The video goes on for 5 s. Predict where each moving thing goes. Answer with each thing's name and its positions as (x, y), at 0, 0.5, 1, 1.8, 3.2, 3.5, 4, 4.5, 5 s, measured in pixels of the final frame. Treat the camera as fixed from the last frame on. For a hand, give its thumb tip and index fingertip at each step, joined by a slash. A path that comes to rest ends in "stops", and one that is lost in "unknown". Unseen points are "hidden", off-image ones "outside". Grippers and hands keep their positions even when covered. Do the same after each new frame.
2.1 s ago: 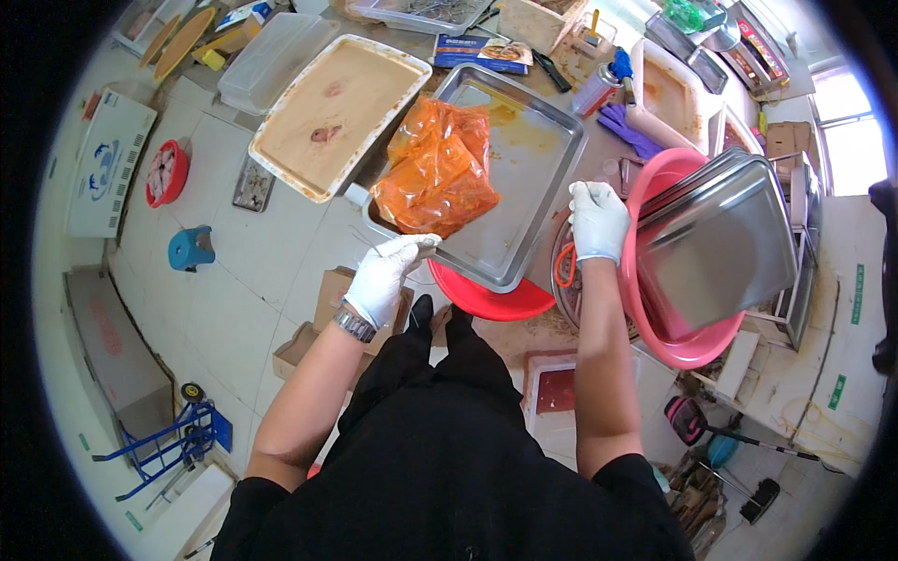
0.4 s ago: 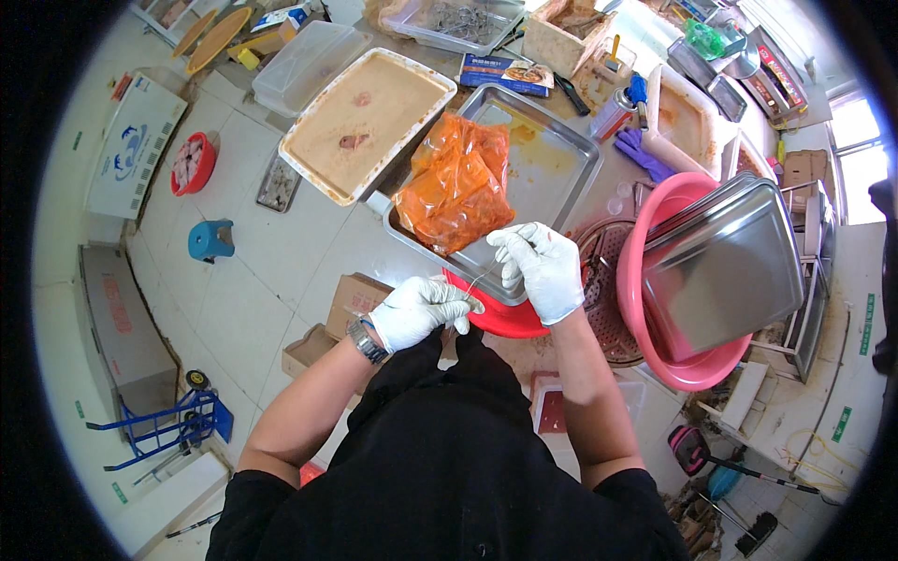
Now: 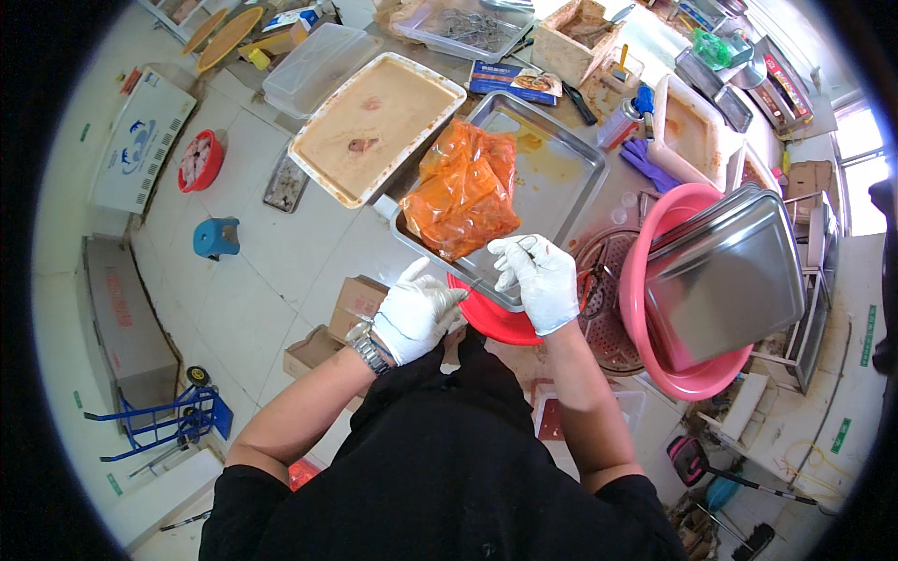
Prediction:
thin metal wire: (474, 282) (474, 296) (467, 343) (468, 360) (505, 423) (532, 434) (550, 441) stops
left hand: (454, 312)/(464, 297) (450, 327)/(465, 314) (423, 355)/(448, 338) (426, 368)/(450, 356) (493, 418)/(502, 416) (530, 431)/(534, 426) (531, 439)/(555, 431) (533, 445)/(548, 432) (522, 431)/(551, 425)
right hand: (510, 247)/(496, 247) (517, 270)/(503, 269) (510, 323)/(496, 327) (507, 351)/(494, 346) (512, 436)/(504, 427) (539, 451)/(536, 441) (554, 457)/(552, 447) stops

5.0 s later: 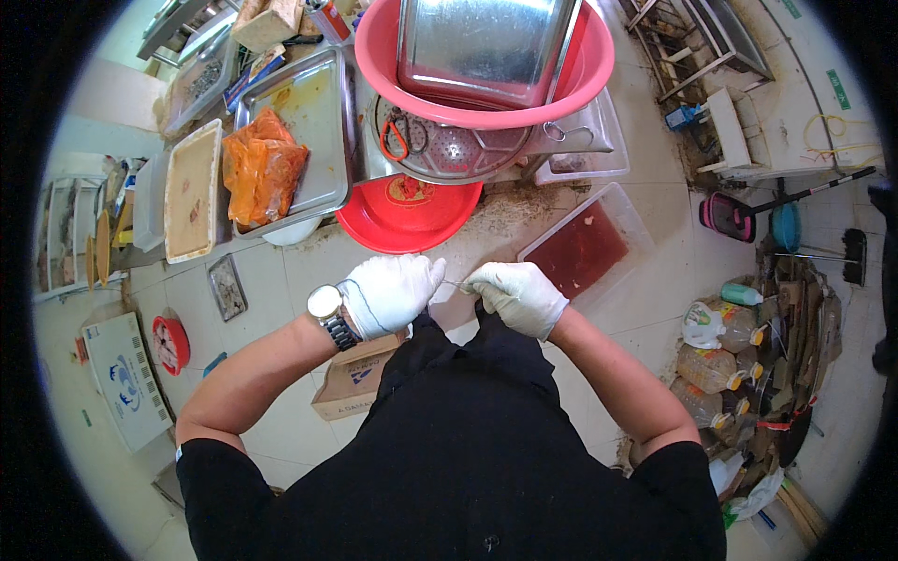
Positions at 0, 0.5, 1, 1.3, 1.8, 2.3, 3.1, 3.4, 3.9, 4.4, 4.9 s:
thin metal wire: (452, 282) (466, 279) (472, 285) (469, 298) (468, 294) (469, 288) (465, 262) (470, 286) (500, 286) (574, 198) (580, 190)
left hand: (414, 290)/(437, 262) (439, 285)/(458, 273) (452, 299)/(448, 299) (440, 301)/(439, 290) (451, 301)/(447, 306) (440, 292)/(444, 288) (426, 246)/(430, 238) (428, 281)/(433, 270) (452, 256)/(463, 229) (546, 140)/(538, 141) (553, 151)/(551, 145)
right hand: (474, 285)/(467, 286) (492, 284)/(482, 276) (513, 294)/(494, 281) (490, 304)/(483, 317) (500, 303)/(489, 287) (510, 300)/(495, 297) (511, 289)/(499, 283) (514, 299)/(506, 295) (530, 294)/(524, 296) (576, 225)/(572, 219) (598, 212)/(595, 206)

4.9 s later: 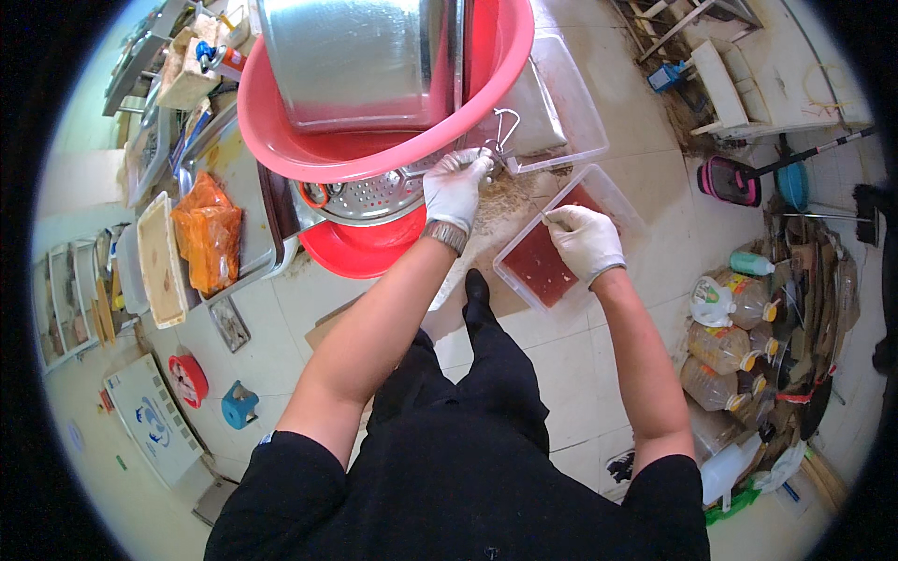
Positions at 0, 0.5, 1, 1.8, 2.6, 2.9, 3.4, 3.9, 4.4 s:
thin metal wire: (529, 201) (451, 244) (334, 314) (269, 350) (263, 357) (242, 321) (216, 319) (226, 311) (240, 320)
metal double meat hook with ring: (498, 144) (431, 240) (327, 337) (286, 360) (274, 367) (259, 345) (236, 346) (233, 349) (239, 360)
left hand: (488, 160)/(485, 153) (426, 228)/(426, 207) (314, 292)/(322, 269) (252, 303)/(264, 291) (241, 311)/(259, 293) (220, 288)/(239, 265) (202, 298)/(215, 263) (211, 314)/(223, 275) (216, 320)/(223, 277)
right hand: (553, 225)/(549, 218) (463, 263)/(450, 257) (355, 332)/(340, 314) (279, 396)/(250, 382) (269, 390)/(248, 381) (231, 347)/(220, 336) (203, 344)/(191, 332) (226, 325)/(217, 313) (244, 326)/(239, 315)

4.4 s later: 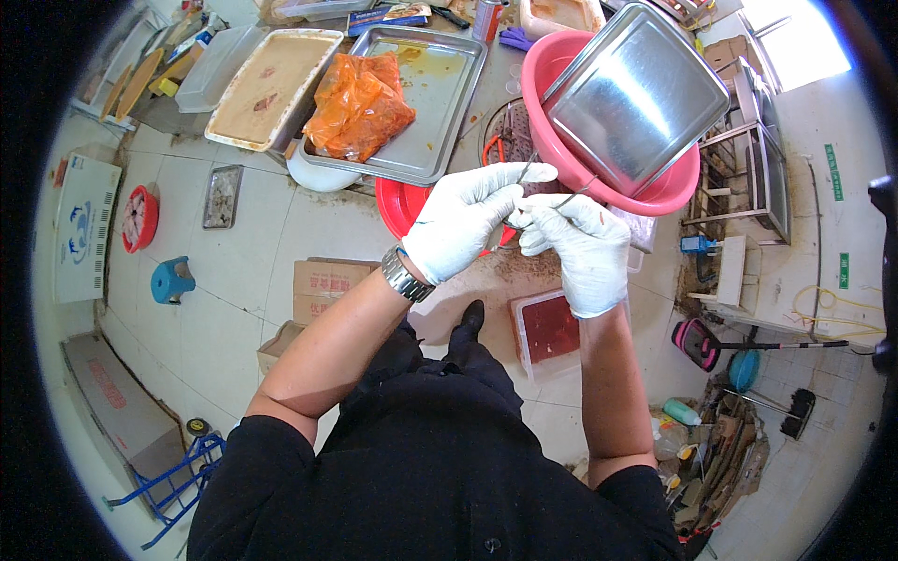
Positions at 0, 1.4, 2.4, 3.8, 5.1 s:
thin metal wire: (536, 208) (531, 228) (543, 222) (513, 285) (505, 279)
metal double meat hook with ring: (501, 231) (495, 266) hidden (440, 220) hidden
left hand: (526, 189)/(544, 170) (523, 243)/(531, 222) (514, 248)/(526, 233) (468, 280)/(494, 264) (481, 281)/(478, 275)
right hand: (534, 214)/(528, 203) (532, 239)/(549, 210) (534, 235)/(533, 226) (516, 273)/(507, 292) (528, 291)/(542, 276)

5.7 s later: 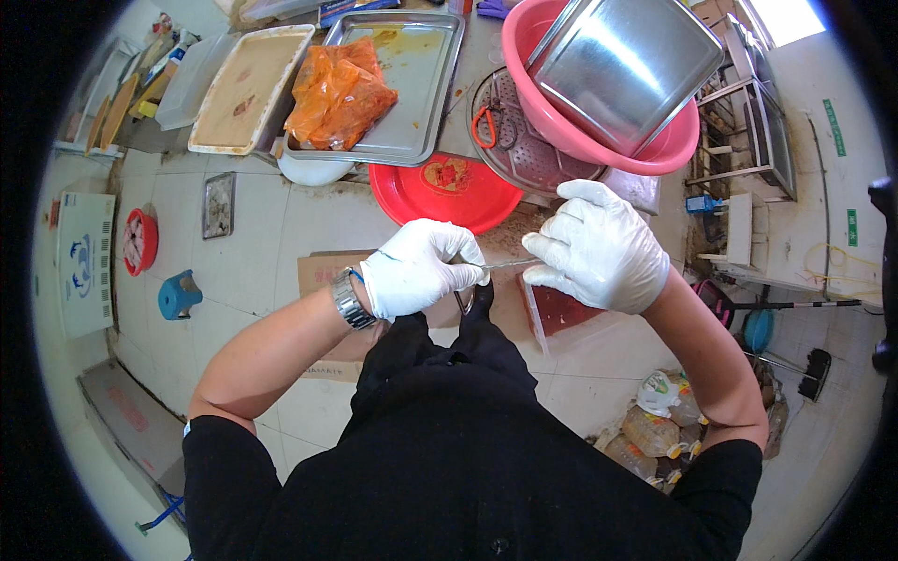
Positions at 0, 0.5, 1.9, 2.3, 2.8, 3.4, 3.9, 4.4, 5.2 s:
thin metal wire: (508, 264) (502, 251) (522, 218) (515, 217) (511, 197) (508, 172) stops
metal double meat hook with ring: (463, 292) hidden (504, 270) (493, 282) (469, 223) (464, 252) (465, 239) (465, 231) (468, 229)
left hand: (478, 273)/(475, 279) (476, 253)/(474, 251) (515, 255)/(529, 237) (514, 260)/(520, 245) (499, 230)/(511, 211) (504, 195)/(516, 206) (495, 177)/(507, 203) (501, 177)/(507, 197) (495, 183)/(503, 192)
right hand: (540, 279)/(542, 248) (526, 259)/(537, 247) (552, 205)/(562, 201) (527, 216)/(545, 206) (537, 189)/(559, 182) (532, 157)/(557, 156) (531, 167)/(546, 160) (515, 183)/(519, 177) (511, 181)/(513, 172)

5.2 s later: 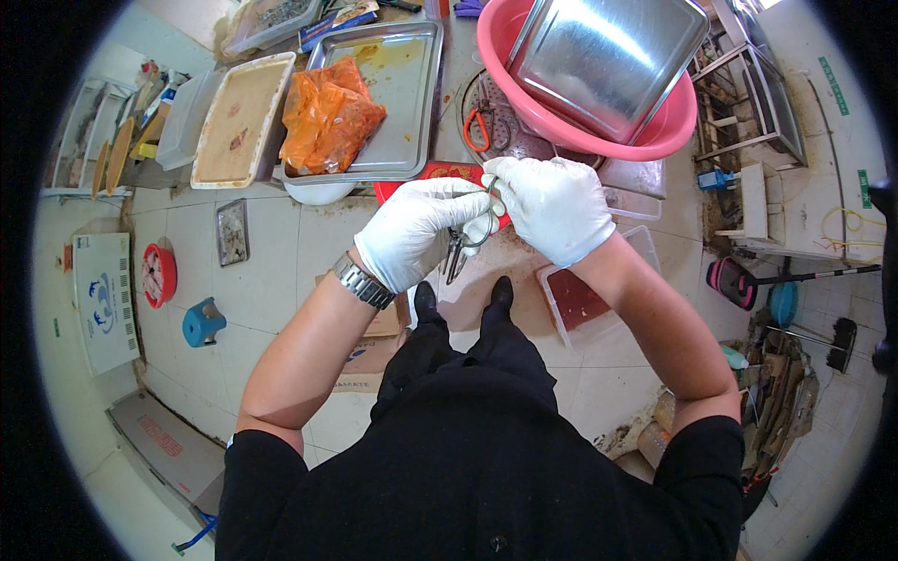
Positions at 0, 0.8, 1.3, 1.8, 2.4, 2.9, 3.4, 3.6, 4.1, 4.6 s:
thin metal wire: (492, 184) (493, 211) (509, 200) (498, 207) (499, 200) (500, 205) (491, 218) hidden hidden hidden
metal double meat hook with ring: (457, 243) (442, 261) (465, 237) (467, 244) (467, 245) (472, 245) (452, 262) (451, 283) (461, 282) (465, 251)
left hand: (479, 193)/(490, 200) (481, 217)/(481, 226) (466, 200)/(480, 203) (479, 203)/(487, 207) (476, 202)/(486, 210) (482, 206)/(486, 208) (481, 215)/(488, 233) (490, 234)/(496, 257) (490, 230)/(496, 247) (472, 211)/(485, 217)
right hand: (497, 188)/(499, 179) (511, 217)/(500, 201) (518, 205)/(505, 189) (511, 214)/(505, 203) (511, 201)/(505, 192) (509, 205)/(497, 190) (508, 229)/(491, 198) (519, 244)/(494, 203) (511, 242)/(498, 218) (494, 210)/(478, 188)

